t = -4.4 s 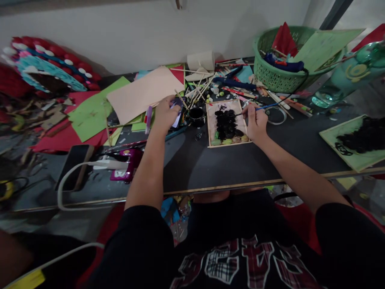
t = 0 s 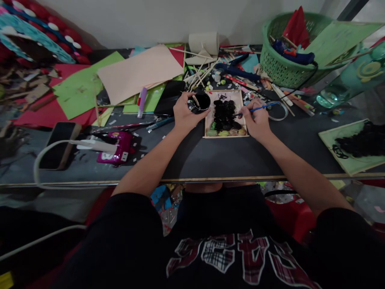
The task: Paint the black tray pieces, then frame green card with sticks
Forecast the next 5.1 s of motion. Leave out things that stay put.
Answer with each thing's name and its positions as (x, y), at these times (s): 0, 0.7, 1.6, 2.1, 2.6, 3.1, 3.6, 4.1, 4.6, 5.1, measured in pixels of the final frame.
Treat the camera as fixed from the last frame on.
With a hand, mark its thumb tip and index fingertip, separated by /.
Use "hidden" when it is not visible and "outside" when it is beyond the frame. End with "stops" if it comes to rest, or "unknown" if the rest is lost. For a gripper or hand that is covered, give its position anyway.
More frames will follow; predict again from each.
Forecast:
small cup of black paint: (200, 102) (201, 103) (197, 99) (198, 101) (200, 101) (198, 99) (206, 106) (208, 106) (203, 104) (202, 103)
blue paintbrush: (259, 108) (256, 107) (259, 105) (258, 106) (257, 106) (259, 104) (244, 113) (227, 108) (264, 106) (261, 112)
left hand: (211, 111)/(195, 96) (211, 111)/(196, 97) (208, 107)/(191, 96) (208, 108)/(194, 93) (209, 109)/(196, 95) (208, 106)/(195, 91) (209, 112)/(202, 92) (208, 112)/(203, 93) (209, 109)/(198, 92) (210, 110)/(197, 93)
right hand: (242, 107)/(242, 116) (243, 105)/(243, 114) (246, 102)/(244, 114) (245, 102)/(245, 113) (245, 103)/(245, 112) (257, 98)/(254, 108) (224, 108)/(228, 111) (211, 106)/(216, 110) (262, 95)/(258, 102) (255, 108)/(251, 120)

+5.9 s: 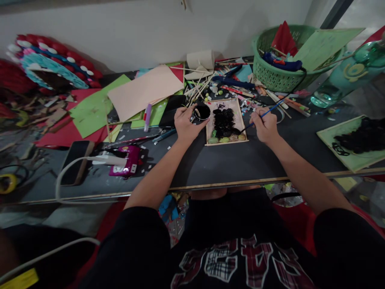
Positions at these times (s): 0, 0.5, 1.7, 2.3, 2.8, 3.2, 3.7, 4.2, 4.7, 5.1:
right hand: (253, 112)/(252, 124) (250, 107)/(256, 117) (250, 108)/(259, 119) (250, 107)/(258, 120) (252, 106)/(261, 119) (258, 103)/(262, 115) (253, 105)/(254, 110) (272, 99)/(255, 110) (268, 101)/(252, 110) (270, 101)/(253, 110)

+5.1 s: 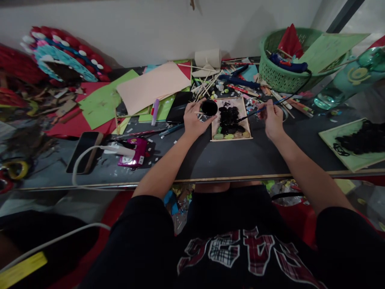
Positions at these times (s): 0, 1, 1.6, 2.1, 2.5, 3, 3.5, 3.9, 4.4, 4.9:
small cup of black paint: (208, 109) (214, 116) (216, 118) (216, 118) (216, 118) (216, 117) (215, 116) (217, 118) (212, 113) (206, 107)
blue paintbrush: (262, 110) (268, 104) (268, 106) (268, 105) (269, 106) (268, 104) (255, 121) (246, 126) (266, 105) (236, 105)
left hand: (218, 119)/(206, 100) (221, 126)/(212, 106) (220, 127)/(216, 107) (222, 128)/(216, 109) (221, 126)/(215, 107) (222, 128)/(216, 108) (221, 125)/(214, 107) (222, 127)/(216, 109) (220, 121)/(209, 104) (215, 115)/(202, 101)
right hand: (275, 101)/(257, 109) (272, 100)/(261, 104) (273, 100)/(261, 104) (274, 99)/(263, 103) (275, 99)/(265, 103) (269, 102)/(262, 103) (245, 121)/(239, 117) (237, 128)/(233, 123) (270, 103)/(257, 103) (232, 105)/(229, 112)

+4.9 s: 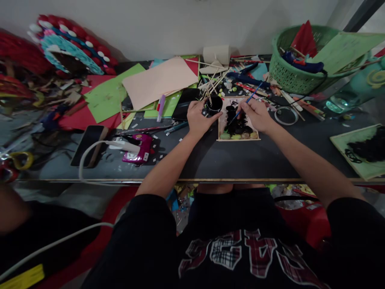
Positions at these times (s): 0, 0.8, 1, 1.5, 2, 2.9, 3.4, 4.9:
blue paintbrush: (245, 104) (238, 104) (238, 104) (238, 101) (241, 105) (240, 98) (239, 103) (244, 100)
right hand: (242, 105)/(237, 112) (233, 105)/(231, 113) (232, 105)/(231, 113) (235, 101)/(233, 109) (236, 102)/(234, 108) (230, 103)/(230, 109) (234, 101)/(230, 108) (236, 103)/(232, 111)

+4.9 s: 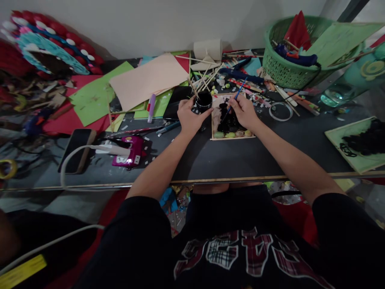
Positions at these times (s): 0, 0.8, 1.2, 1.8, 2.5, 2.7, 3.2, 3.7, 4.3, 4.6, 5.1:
blue paintbrush: (236, 96) (231, 101) (231, 99) (230, 101) (235, 97) stops

